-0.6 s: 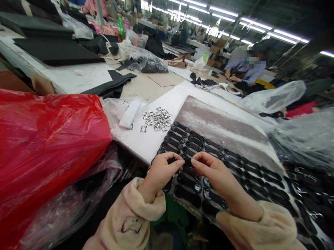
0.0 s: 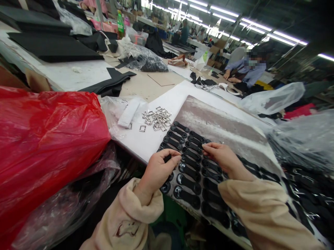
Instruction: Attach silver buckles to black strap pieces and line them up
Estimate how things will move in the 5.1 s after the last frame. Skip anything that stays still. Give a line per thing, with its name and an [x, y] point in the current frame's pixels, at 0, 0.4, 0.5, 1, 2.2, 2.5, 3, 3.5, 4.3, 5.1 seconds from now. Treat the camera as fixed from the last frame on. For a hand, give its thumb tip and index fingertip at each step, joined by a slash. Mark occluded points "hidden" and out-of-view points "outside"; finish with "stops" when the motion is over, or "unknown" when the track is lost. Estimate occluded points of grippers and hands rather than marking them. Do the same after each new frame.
bunch of black strap pieces: [167, 160] [166, 158] [166, 158] [166, 158] [167, 158] [167, 158] [160, 161] [159, 162] stops
small black strap piece: [197, 145] [190, 144] stops
small black strap piece: hidden hidden hidden hidden hidden hidden hidden [181, 158] [189, 153] [189, 152]
left hand: [182, 156]/[181, 156] [179, 154]/[178, 155] [179, 153]/[178, 155] [179, 153]/[178, 157] [180, 155]/[179, 159] [179, 153]/[178, 156] [170, 147]/[173, 149] [168, 146]/[170, 148] [166, 144]/[168, 146] [166, 145]/[168, 146]
right hand: [200, 146]/[202, 150] [193, 143]/[196, 146] [193, 143]/[195, 146] [191, 146]/[194, 148] [206, 150]/[199, 146] [203, 152]/[197, 149] [192, 149]/[190, 144] [185, 157]/[187, 161] [192, 153]/[195, 155] [192, 154]/[193, 157]

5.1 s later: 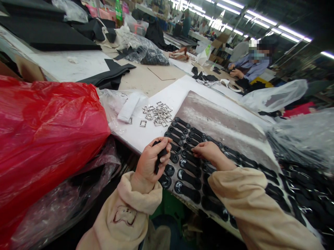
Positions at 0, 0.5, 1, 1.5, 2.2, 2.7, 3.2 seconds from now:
bunch of black strap pieces: [159, 156] [159, 156] [160, 156] [160, 157] [161, 159] [167, 163] [244, 233]
right hand: [192, 150]/[194, 153] [193, 150]/[199, 150] [206, 154]/[195, 151] [202, 152]/[190, 147] [202, 154]/[191, 150] [206, 154]/[195, 150] [199, 155]/[188, 150]

